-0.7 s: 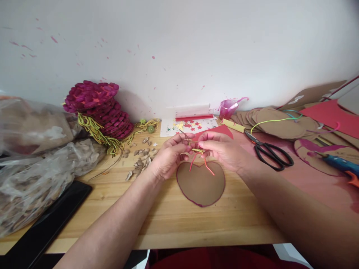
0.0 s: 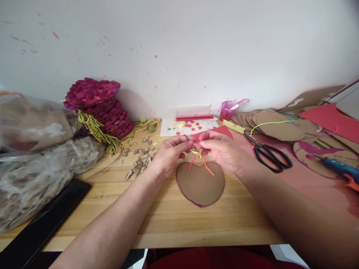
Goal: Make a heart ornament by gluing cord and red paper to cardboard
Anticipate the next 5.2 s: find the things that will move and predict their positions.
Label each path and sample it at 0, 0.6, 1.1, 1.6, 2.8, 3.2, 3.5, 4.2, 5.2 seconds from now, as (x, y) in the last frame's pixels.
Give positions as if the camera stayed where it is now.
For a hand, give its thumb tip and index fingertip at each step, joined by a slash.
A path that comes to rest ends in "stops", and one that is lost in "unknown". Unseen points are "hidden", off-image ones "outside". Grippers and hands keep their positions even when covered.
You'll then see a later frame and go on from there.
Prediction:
short yellow-brown cord: (195, 151) (194, 151) (190, 148) (190, 146) (193, 146) (192, 140) (197, 141) (203, 140) (199, 148)
left hand: (195, 142)/(195, 141) (194, 141)/(193, 143) (190, 137)/(186, 142) (194, 140)/(193, 142) (199, 145)/(195, 148) (198, 146)/(198, 139) (197, 149)/(199, 135) (198, 147)/(200, 148) (189, 133)/(191, 133)
right hand: (199, 143)/(202, 141) (196, 145)/(201, 148) (206, 134)/(208, 137) (201, 137)/(200, 133) (206, 132)/(210, 136) (200, 136)/(202, 141) (193, 141)/(195, 147) (208, 126)/(214, 136) (196, 137)/(198, 144)

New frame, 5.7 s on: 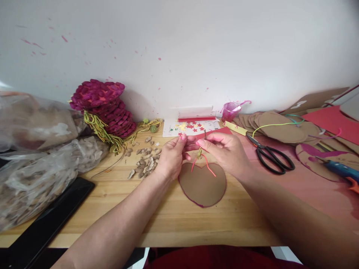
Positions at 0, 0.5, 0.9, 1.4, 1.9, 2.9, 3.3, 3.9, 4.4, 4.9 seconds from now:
left hand: (190, 132)/(194, 139) (186, 130)/(191, 140) (183, 128)/(188, 141) (189, 132)/(192, 138) (190, 133)/(195, 138) (206, 145)/(205, 150) (209, 148)/(205, 152) (206, 145)/(205, 150) (209, 148)/(204, 149) (209, 148)/(207, 150)
right hand: (198, 141)/(198, 146) (198, 142)/(200, 148) (197, 142)/(204, 151) (198, 142)/(200, 150) (197, 143)/(198, 150) (203, 136)/(212, 149) (202, 137)/(211, 151) (203, 135)/(215, 149) (203, 135)/(214, 149) (203, 135)/(210, 146)

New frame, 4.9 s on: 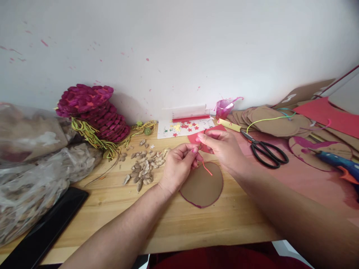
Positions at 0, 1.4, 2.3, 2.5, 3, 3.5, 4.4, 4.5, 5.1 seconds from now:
short yellow-brown cord: (199, 146) (198, 146) (194, 145) (194, 145) (195, 145) (196, 146) (187, 139) (185, 139) (182, 149)
left hand: (202, 147)/(202, 150) (203, 150)/(199, 149) (195, 148)/(195, 145) (195, 148)/(196, 145) (194, 148)/(197, 145) (192, 150)/(198, 148) (187, 139)/(185, 143) (188, 139)/(185, 142) (187, 138)/(185, 138)
right hand: (196, 134)/(204, 145) (197, 134)/(205, 145) (198, 132)/(200, 140) (198, 132)/(200, 139) (198, 133)/(199, 139) (198, 135)/(200, 140) (198, 137)/(196, 138) (197, 139)/(194, 136) (194, 139)/(189, 134)

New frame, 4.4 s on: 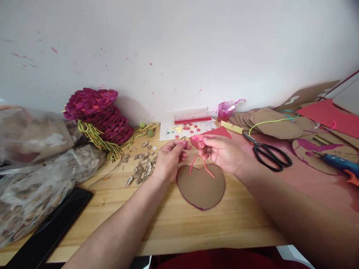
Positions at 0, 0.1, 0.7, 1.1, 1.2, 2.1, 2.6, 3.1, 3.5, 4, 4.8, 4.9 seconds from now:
short yellow-brown cord: (188, 141) (187, 141) (184, 151) (189, 148) (191, 147) (196, 144) (195, 149) (195, 149) (194, 149) (192, 151) (195, 151) (196, 151)
left hand: (189, 141)/(187, 145) (190, 141)/(187, 144) (189, 140)/(187, 141) (195, 143)/(192, 147) (195, 144)/(192, 147) (195, 143)/(192, 148) (196, 143)/(193, 147) (201, 149)/(201, 154) (198, 148)/(198, 150) (195, 144)/(193, 149) (199, 149)/(198, 152) (200, 150)/(199, 153)
right hand: (200, 139)/(198, 141) (199, 141)/(196, 138) (196, 141)/(191, 136) (195, 140)/(195, 136) (198, 138)/(197, 130) (201, 134)/(204, 138) (201, 151)/(204, 154) (196, 146)/(196, 148) (196, 147)/(196, 149) (196, 151)/(196, 151) (195, 147)/(198, 148) (196, 145)/(198, 147)

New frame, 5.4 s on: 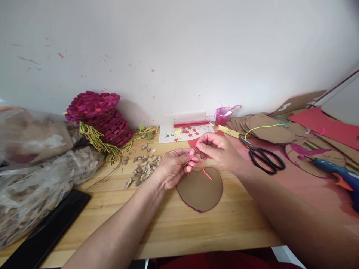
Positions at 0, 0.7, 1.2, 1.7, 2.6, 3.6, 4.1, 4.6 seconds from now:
short yellow-brown cord: (196, 152) (196, 152) (197, 152) (196, 153) (197, 153) (191, 146) (193, 151) (193, 153)
right hand: (195, 145)/(200, 147) (195, 145)/(199, 148) (195, 146)/(199, 148) (195, 146)/(198, 149) (196, 147)/(195, 146) (189, 154)/(188, 153) (192, 147)/(195, 150) (193, 147)/(196, 150)

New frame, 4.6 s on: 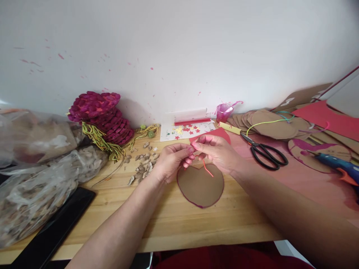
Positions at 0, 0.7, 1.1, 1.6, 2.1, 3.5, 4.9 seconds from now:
short yellow-brown cord: (194, 150) (186, 140) (191, 146) (195, 146) (187, 143) (182, 144) (188, 148)
left hand: (198, 149)/(195, 152) (190, 142)/(186, 145) (188, 149)/(189, 152) (196, 147)/(191, 150) (186, 141)/(184, 144) (183, 145)/(183, 146) (183, 149)/(186, 150)
right hand: (193, 145)/(197, 147) (195, 152)/(198, 158) (201, 149)/(201, 151) (195, 147)/(198, 151) (187, 151)/(189, 155) (196, 150)/(194, 155) (196, 152)/(195, 158)

